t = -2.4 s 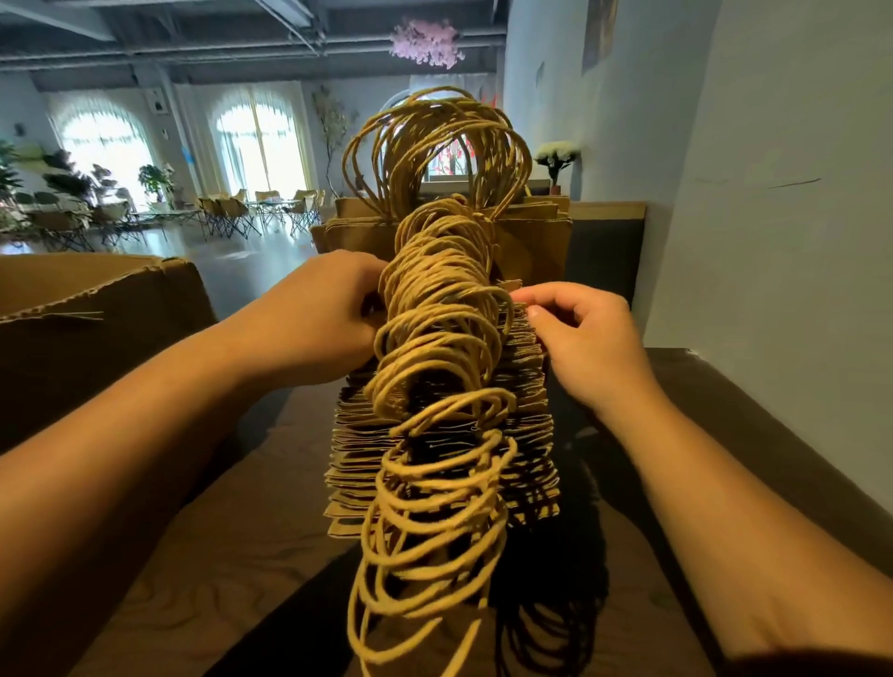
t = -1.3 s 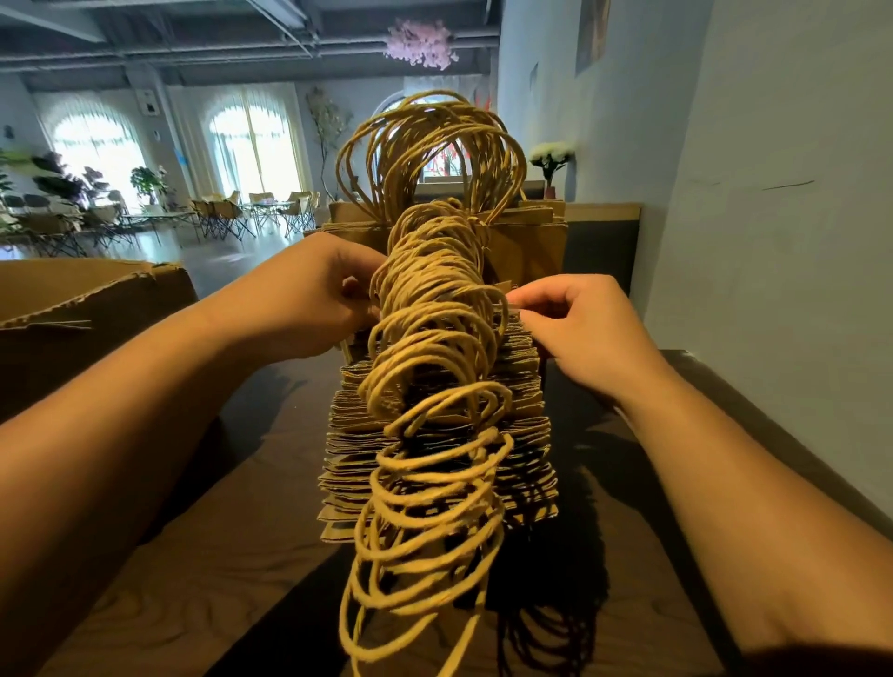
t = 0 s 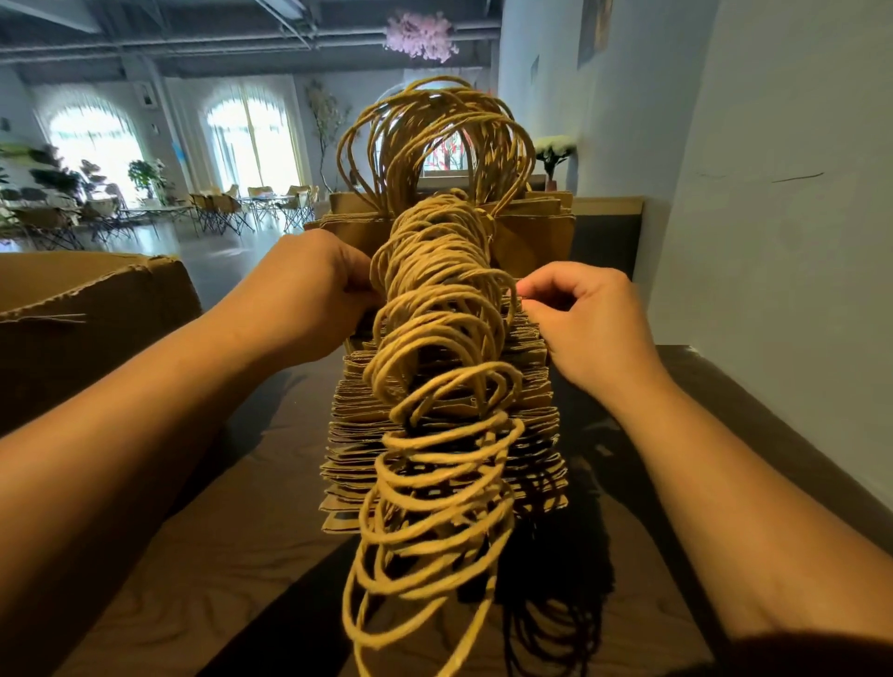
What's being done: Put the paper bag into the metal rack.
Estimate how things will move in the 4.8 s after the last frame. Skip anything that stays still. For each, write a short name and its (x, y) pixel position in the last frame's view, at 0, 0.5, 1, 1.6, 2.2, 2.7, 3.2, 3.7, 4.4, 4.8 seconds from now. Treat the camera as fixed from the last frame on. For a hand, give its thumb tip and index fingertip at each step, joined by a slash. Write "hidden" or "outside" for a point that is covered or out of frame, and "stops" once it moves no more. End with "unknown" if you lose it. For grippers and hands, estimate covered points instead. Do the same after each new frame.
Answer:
left hand: (387, 302)/(412, 305) (391, 309)/(405, 301) (390, 305)/(395, 305) (402, 298)/(404, 295) (398, 303)/(400, 304) (399, 303)/(387, 306) (374, 297)/(385, 291) (334, 305)/(380, 317) (337, 311)/(369, 313) (332, 353)/(368, 356)
right hand: (513, 296)/(508, 290) (527, 296)/(511, 278) (526, 301)/(507, 285) (530, 303)/(522, 286) (531, 301)/(523, 286) (537, 298)/(518, 280) (531, 303)/(523, 295) (570, 293)/(521, 279) (582, 293)/(526, 283) (579, 327)/(527, 302)

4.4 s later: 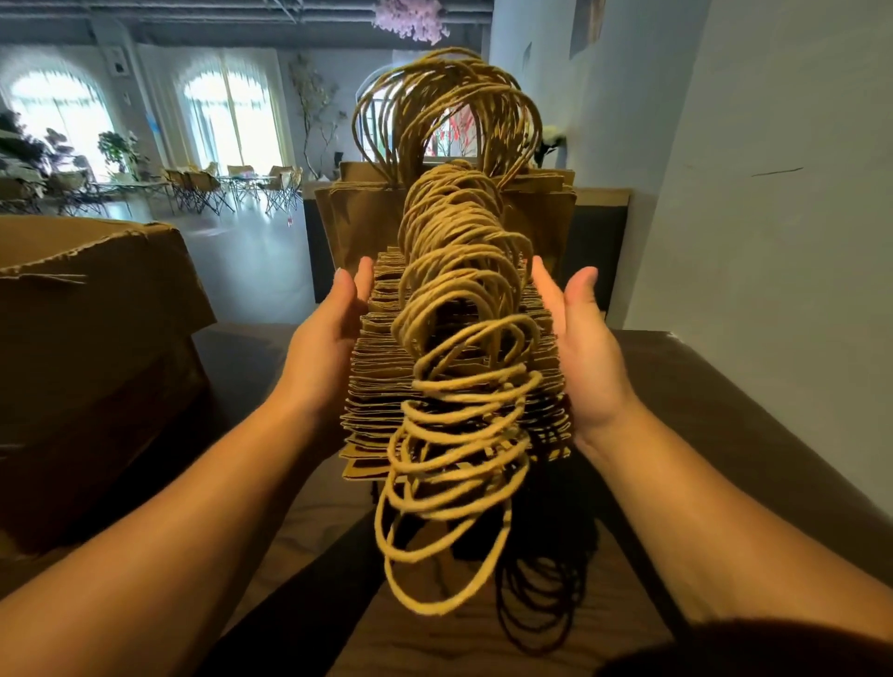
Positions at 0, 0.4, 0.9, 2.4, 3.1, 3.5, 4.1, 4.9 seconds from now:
left hand: (347, 277)/(374, 282) (345, 316)/(374, 323) (321, 292)/(376, 297) (346, 283)/(380, 295) (309, 236)/(290, 212) (300, 160)/(349, 162) (364, 158)/(373, 126) (361, 155)/(382, 152)
right hand: (583, 265)/(527, 258) (581, 294)/(528, 275) (580, 272)/(527, 265) (581, 277)/(523, 263) (612, 233)/(589, 215) (605, 161)/(572, 165) (555, 147)/(551, 125) (554, 159)/(535, 150)

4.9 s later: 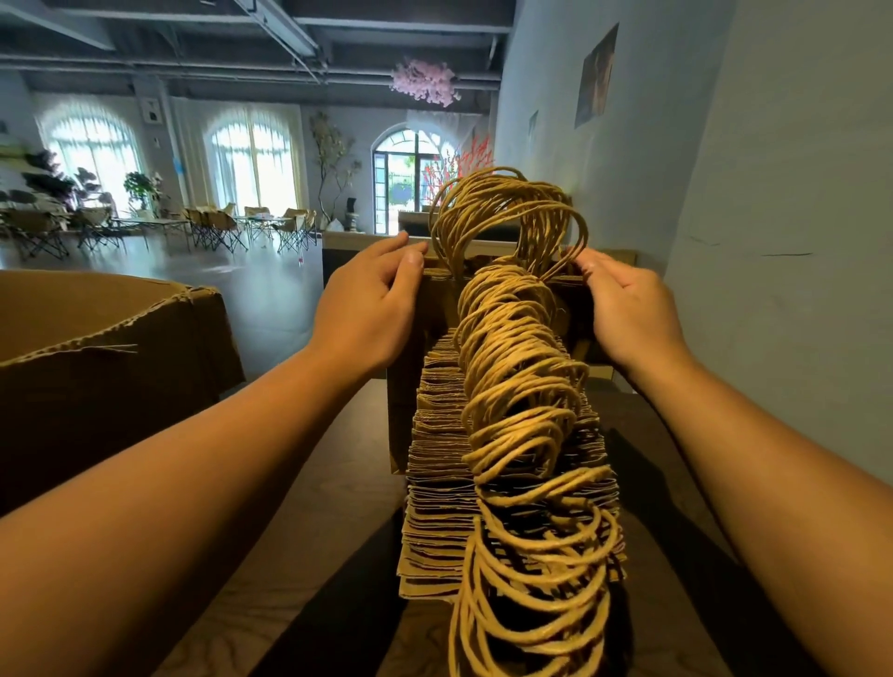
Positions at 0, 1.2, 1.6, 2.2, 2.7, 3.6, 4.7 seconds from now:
left hand: (411, 247)/(426, 240) (452, 268)/(435, 281) (440, 259)/(446, 274) (408, 241)/(417, 272) (408, 249)/(419, 266) (377, 235)/(417, 254) (390, 228)/(421, 252)
right hand: (588, 255)/(569, 243) (553, 259)/(538, 279) unknown

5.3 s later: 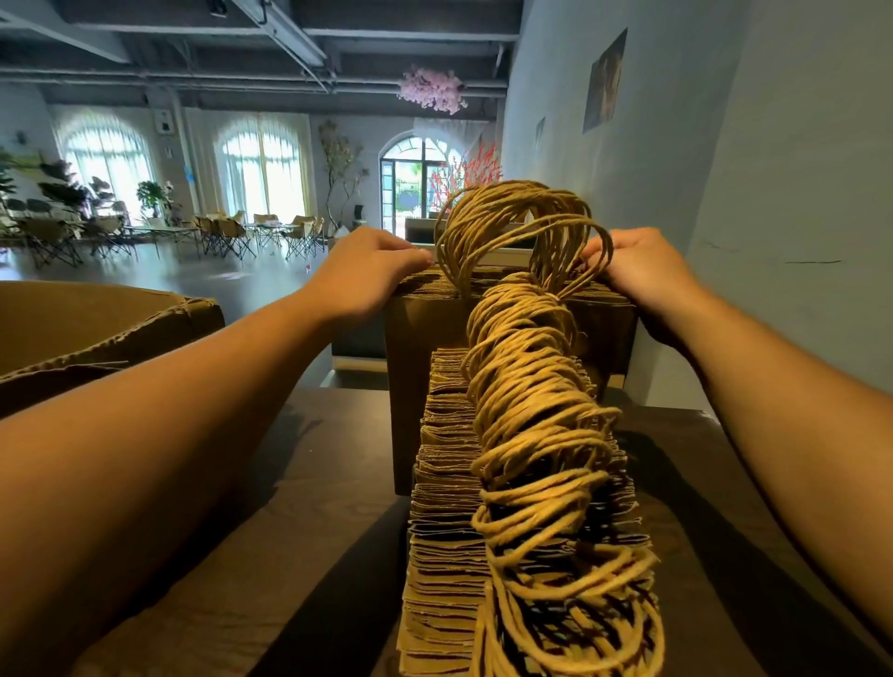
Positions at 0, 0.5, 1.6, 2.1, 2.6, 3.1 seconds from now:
left hand: (432, 246)/(438, 265) (427, 279)/(440, 273) (452, 262)/(454, 278) (400, 257)/(421, 263) (372, 273)/(423, 290) (377, 311)/(422, 326)
right hand: (579, 261)/(560, 271) (579, 262)/(562, 256) (575, 259)/(569, 279) (593, 255)/(568, 263) (632, 270)/(559, 285) (616, 324)/(571, 324)

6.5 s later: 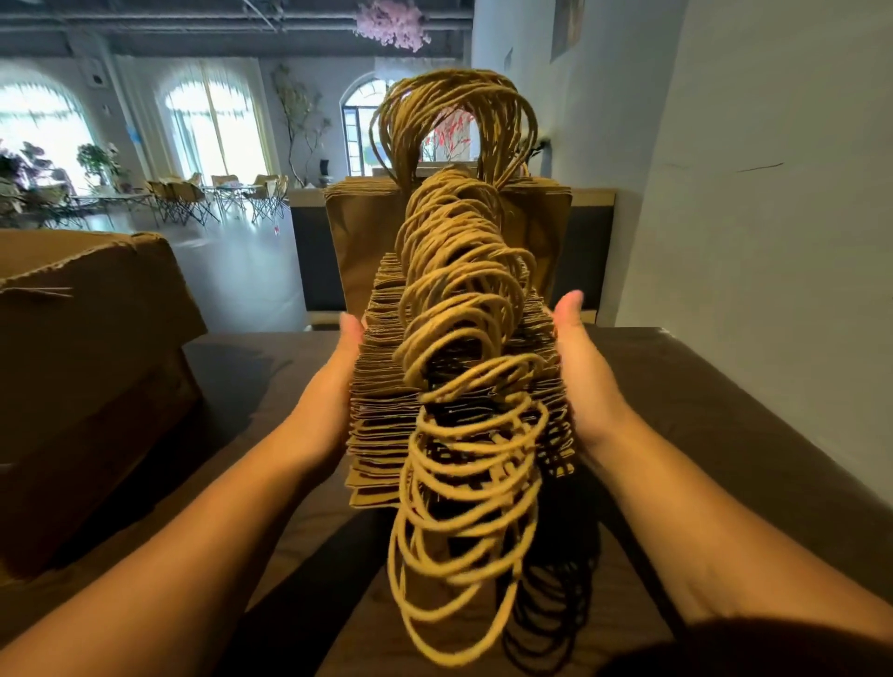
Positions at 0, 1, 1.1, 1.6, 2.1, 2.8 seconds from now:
left hand: (351, 305)/(401, 322) (339, 322)/(389, 298) (330, 307)/(383, 294) (329, 286)/(373, 280) (359, 296)/(406, 303) (321, 221)/(315, 176)
right hand: (564, 288)/(489, 299) (577, 300)/(521, 275) (588, 293)/(525, 277) (589, 283)/(520, 275) (551, 268)/(508, 264) (603, 194)/(556, 170)

